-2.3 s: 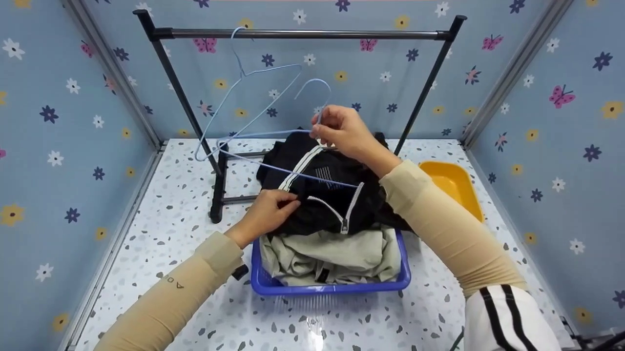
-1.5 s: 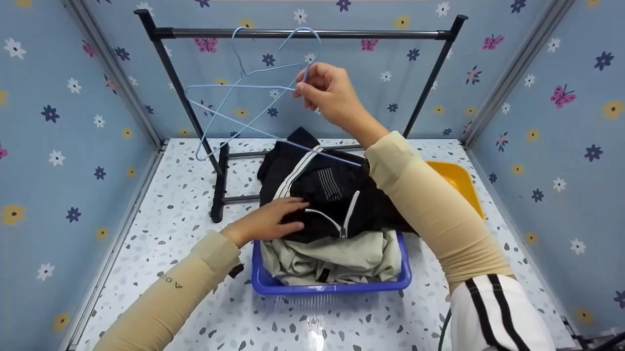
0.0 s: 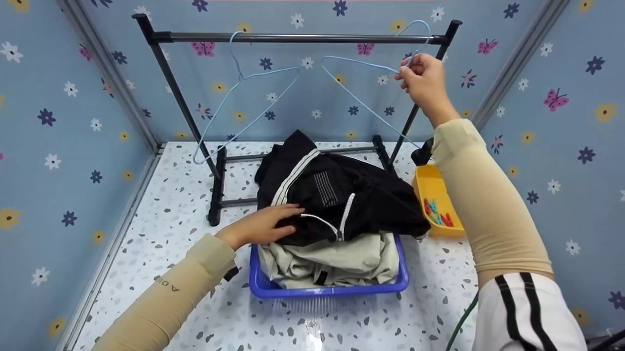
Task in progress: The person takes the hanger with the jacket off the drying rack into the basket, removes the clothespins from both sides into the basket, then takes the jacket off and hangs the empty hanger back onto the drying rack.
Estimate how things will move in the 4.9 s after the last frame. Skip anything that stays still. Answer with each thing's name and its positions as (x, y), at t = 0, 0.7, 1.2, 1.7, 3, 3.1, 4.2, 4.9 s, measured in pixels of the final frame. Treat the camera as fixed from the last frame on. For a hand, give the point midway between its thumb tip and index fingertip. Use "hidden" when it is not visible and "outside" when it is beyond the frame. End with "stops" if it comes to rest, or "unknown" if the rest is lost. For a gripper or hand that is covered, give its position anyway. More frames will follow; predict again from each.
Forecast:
light blue wire hanger: (384, 93) (403, 93) (412, 90) (409, 92) (405, 101) stops
right hand: (394, 63) (413, 60) (417, 62) (416, 62) (411, 85) (412, 86) (396, 128) (361, 179)

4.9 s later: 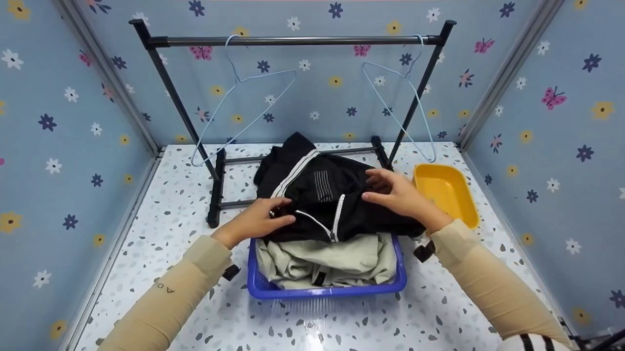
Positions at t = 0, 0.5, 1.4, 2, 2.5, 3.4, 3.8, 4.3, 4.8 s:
black jacket with white stripes: (330, 194) (328, 193) (329, 206) (329, 209) stops
left hand: (286, 206) (277, 200) (299, 225) (305, 233) unknown
right hand: (358, 179) (343, 196) (330, 229) (329, 240) (329, 248) (380, 176) (389, 180) (382, 186) (384, 179)

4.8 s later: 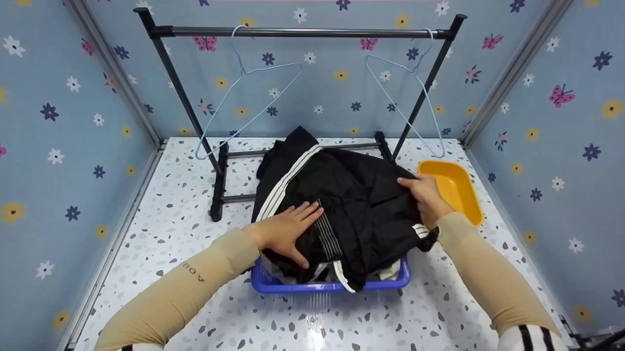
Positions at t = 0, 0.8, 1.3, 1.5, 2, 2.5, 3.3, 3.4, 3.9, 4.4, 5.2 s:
black jacket with white stripes: (336, 206) (328, 209) (315, 215) (315, 216) (315, 216) (316, 215) (317, 214) (317, 214) (318, 213) (320, 205) (320, 224)
right hand: (389, 175) (344, 158) (314, 226) (316, 242) (323, 238) (336, 163) (325, 166) (322, 166) (320, 158) (326, 141) (324, 209)

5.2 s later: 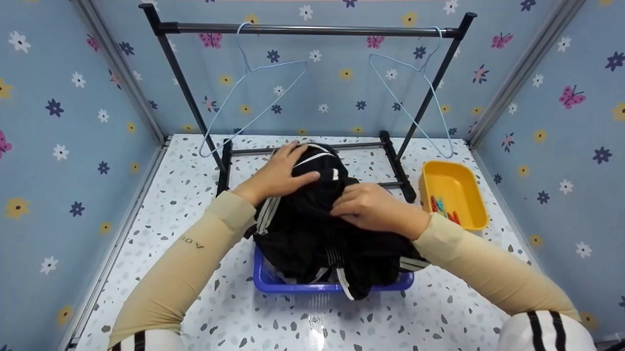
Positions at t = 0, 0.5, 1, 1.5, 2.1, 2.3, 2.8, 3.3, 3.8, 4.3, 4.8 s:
black jacket with white stripes: (323, 224) (321, 223) (325, 226) (320, 229) (317, 228) (317, 228) (317, 228) (318, 224) (325, 228) (335, 240) (337, 242)
left hand: (305, 155) (316, 199) (314, 211) (287, 199) (263, 161) (269, 170) (277, 175) (278, 151) (296, 145) (337, 224) (325, 255)
right hand: (328, 210) (333, 253) (320, 187) (311, 210) (308, 230) unknown

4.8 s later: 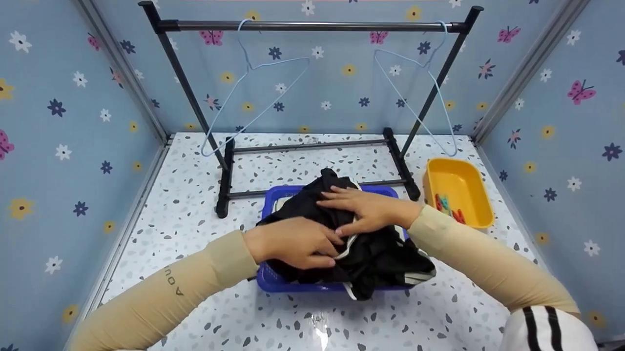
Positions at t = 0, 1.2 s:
left hand: (328, 254) (308, 239)
right hand: (321, 213) (330, 248)

